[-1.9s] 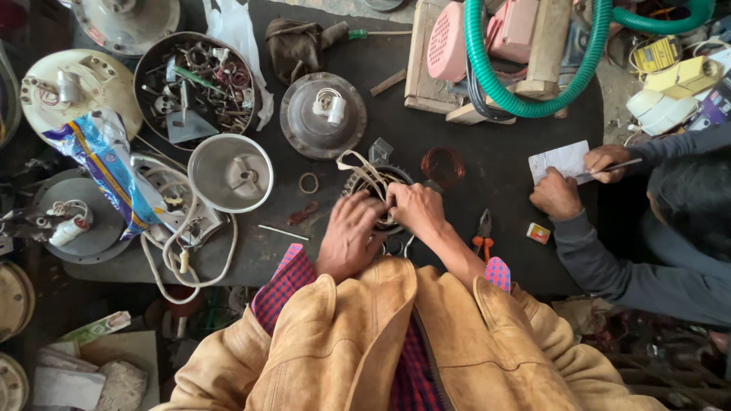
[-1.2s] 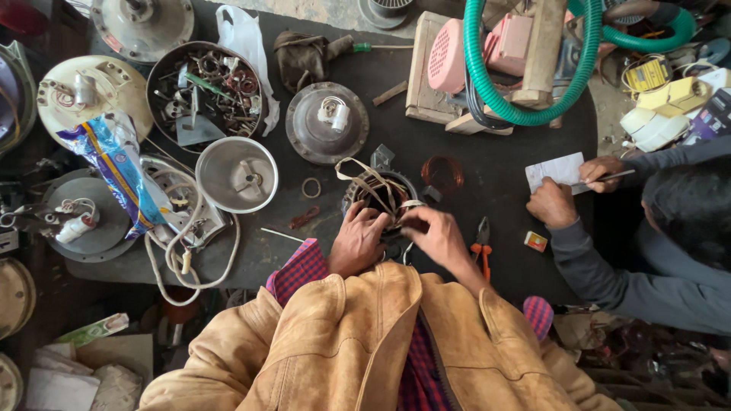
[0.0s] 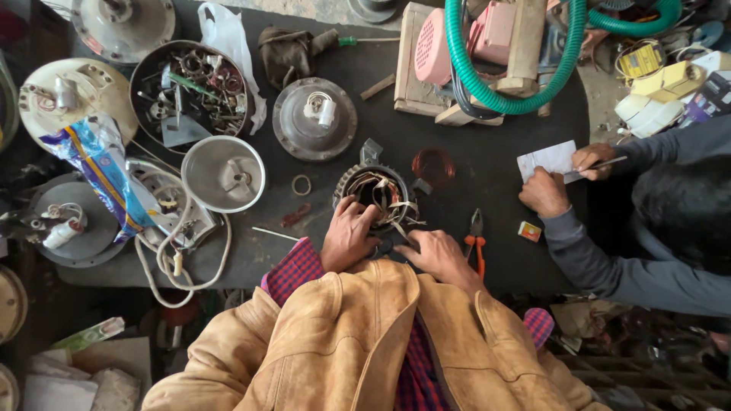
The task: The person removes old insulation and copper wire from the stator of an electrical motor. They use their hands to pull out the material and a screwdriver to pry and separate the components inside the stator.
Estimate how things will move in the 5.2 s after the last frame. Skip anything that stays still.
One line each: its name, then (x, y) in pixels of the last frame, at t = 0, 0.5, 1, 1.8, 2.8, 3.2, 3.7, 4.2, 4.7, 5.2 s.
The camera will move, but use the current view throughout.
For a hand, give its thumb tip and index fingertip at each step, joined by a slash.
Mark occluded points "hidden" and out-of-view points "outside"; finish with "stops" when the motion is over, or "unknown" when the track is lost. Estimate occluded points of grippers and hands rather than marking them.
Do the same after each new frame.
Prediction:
off-white cloth binding strip: (394, 217) (396, 226) (393, 270) (407, 297) (444, 211) (426, 215) (407, 213) (397, 215) (395, 220) (382, 221)
left hand: (379, 243)/(379, 215) (383, 246)/(383, 220) (371, 254)/(370, 226) (374, 260)/(373, 228) (403, 233)/(405, 221) (415, 224)/(417, 219) (414, 232)/(411, 230) (405, 231)/(403, 230) (403, 239)/(399, 231) (396, 261)/(396, 228)
right hand: (398, 246)/(411, 242) (445, 227)/(430, 240) (425, 244)/(421, 271) (461, 292)/(462, 322) (508, 235)/(490, 239) (440, 260)/(440, 237) (409, 245)/(412, 236) (401, 257)/(407, 243) stops

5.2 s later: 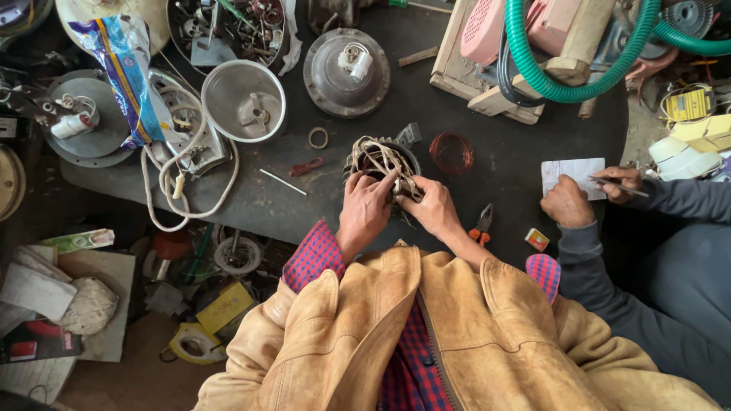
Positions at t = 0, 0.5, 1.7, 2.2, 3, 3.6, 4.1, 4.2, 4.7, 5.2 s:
off-white cloth binding strip: (384, 160) (384, 162) hidden hidden (429, 162) (512, 172) (539, 204) (538, 214) (458, 219) (426, 217)

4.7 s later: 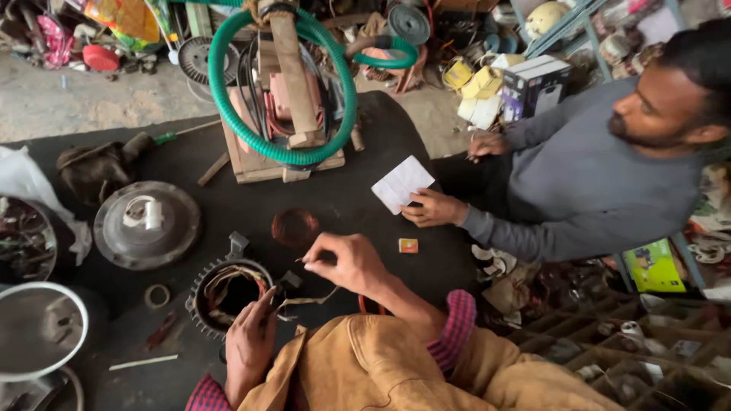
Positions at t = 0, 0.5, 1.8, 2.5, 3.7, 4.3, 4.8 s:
off-white cloth binding strip: (306, 300) (280, 317) (275, 309) (236, 316) (235, 313) (246, 317) (257, 320)
left hand: (275, 311)/(273, 287) (279, 319)/(276, 316) (275, 333)/(269, 337) (263, 321)/(257, 317) (264, 325)/(263, 316) (262, 326)/(259, 330) (273, 338)/(268, 342)
right hand: (309, 264)/(316, 255) (283, 311)/(282, 303) (273, 299)/(265, 298) (228, 286)/(225, 290) (227, 288)/(222, 290) (241, 298)/(243, 296) (245, 302)/(247, 300)

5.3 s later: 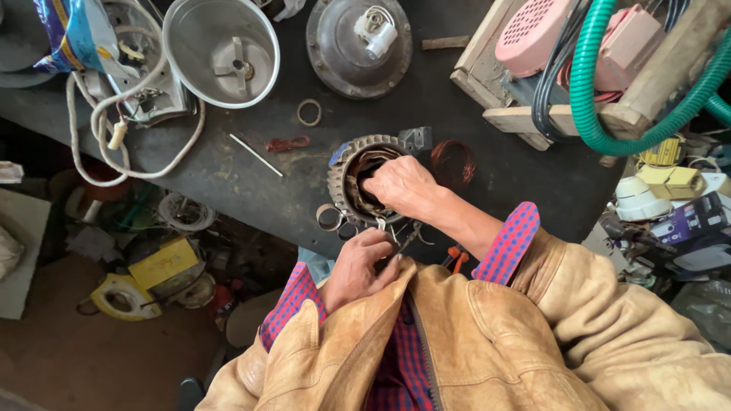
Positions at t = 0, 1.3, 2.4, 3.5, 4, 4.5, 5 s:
left hand: (398, 261)/(389, 259) (394, 257)/(385, 256) (384, 255)/(385, 253) (348, 225)/(360, 237) (342, 221)/(356, 230) (357, 211)/(379, 225) (380, 232)/(382, 251)
right hand: (375, 190)/(378, 190) (378, 195)/(378, 194) (383, 193)/(381, 192) (379, 191)/(378, 192) (377, 190)/(374, 186) (411, 180)/(411, 165) (401, 191)/(404, 175)

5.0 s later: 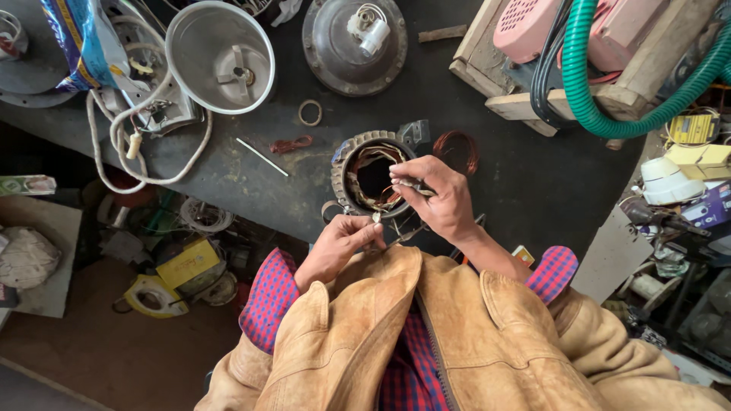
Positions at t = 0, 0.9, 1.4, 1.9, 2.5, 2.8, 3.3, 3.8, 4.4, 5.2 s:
off-white cloth binding strip: (386, 226) (380, 212) (373, 195) (373, 185) (374, 185) (373, 186) (381, 202) (386, 218) (389, 223) (390, 224)
left hand: (378, 226)/(382, 245) (391, 230)/(385, 233) (396, 222)/(388, 228) (403, 212)/(400, 218) (398, 205)/(395, 213) (398, 207)/(394, 214) (400, 223)/(398, 229) (393, 239)/(395, 244) (389, 241)/(392, 250) (387, 240)/(391, 251)
right hand: (394, 186)/(395, 170) (404, 225)/(400, 215) (411, 154)/(408, 149) (386, 151)/(377, 145) (388, 157)/(379, 153) (390, 159)/(378, 157) (383, 180)/(386, 179) (386, 189)/(394, 189) (382, 188)/(385, 187) (382, 187)/(379, 185)

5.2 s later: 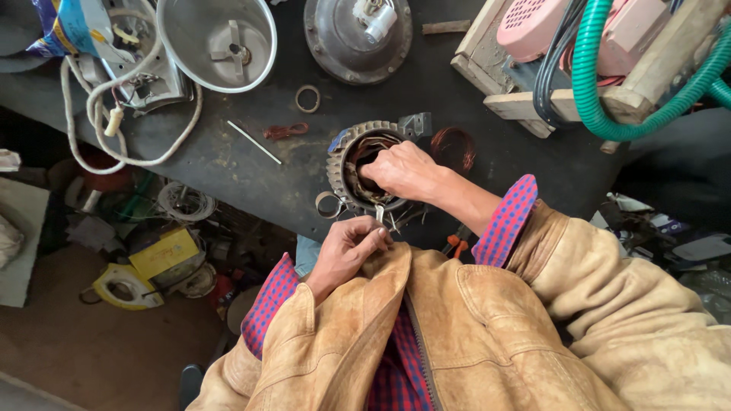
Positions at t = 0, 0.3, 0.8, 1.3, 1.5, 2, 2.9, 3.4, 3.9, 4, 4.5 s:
off-white cloth binding strip: (385, 216) (384, 216) (381, 221) (376, 219) (370, 217) (369, 217) (366, 215) (356, 208) (373, 196) (374, 196) (385, 195)
left hand: (382, 231)/(386, 243) (376, 226)/(379, 241) (357, 212)/(365, 229) (334, 191)/(345, 205) (324, 186)/(339, 198) (330, 187)/(344, 195) (333, 183)/(345, 191) (337, 181)/(349, 185) (372, 195)/(373, 208) (371, 195)/(367, 210) (386, 200)/(378, 211)
right hand: (378, 178)/(375, 176) (380, 180)/(377, 178) (380, 182)/(378, 180) (380, 182)/(379, 180) (380, 180)/(380, 180) (384, 180)/(382, 176) (378, 170)/(368, 165) (380, 148)/(372, 146) (387, 180)/(381, 173) (390, 186)/(383, 178) (413, 193)/(409, 184)

